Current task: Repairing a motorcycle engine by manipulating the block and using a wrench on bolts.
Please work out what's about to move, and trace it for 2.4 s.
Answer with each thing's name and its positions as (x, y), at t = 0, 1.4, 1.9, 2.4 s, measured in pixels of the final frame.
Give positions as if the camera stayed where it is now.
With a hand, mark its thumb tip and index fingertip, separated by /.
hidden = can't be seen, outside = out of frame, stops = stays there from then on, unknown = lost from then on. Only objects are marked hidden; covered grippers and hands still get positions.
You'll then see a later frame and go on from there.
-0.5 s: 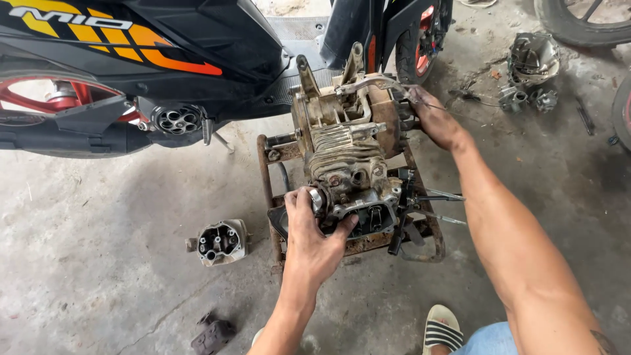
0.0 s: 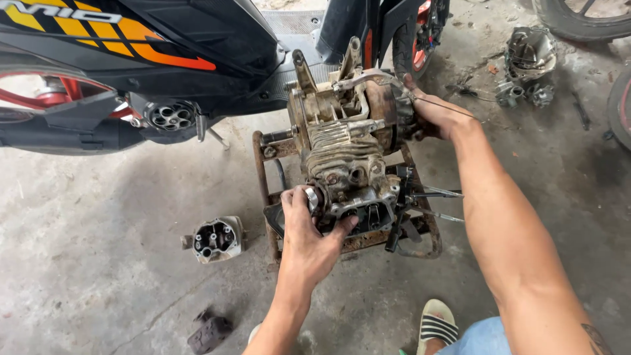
right hand: (402, 79)/(405, 105) (407, 81)/(400, 108) (405, 95)/(399, 104) (406, 90)/(403, 97)

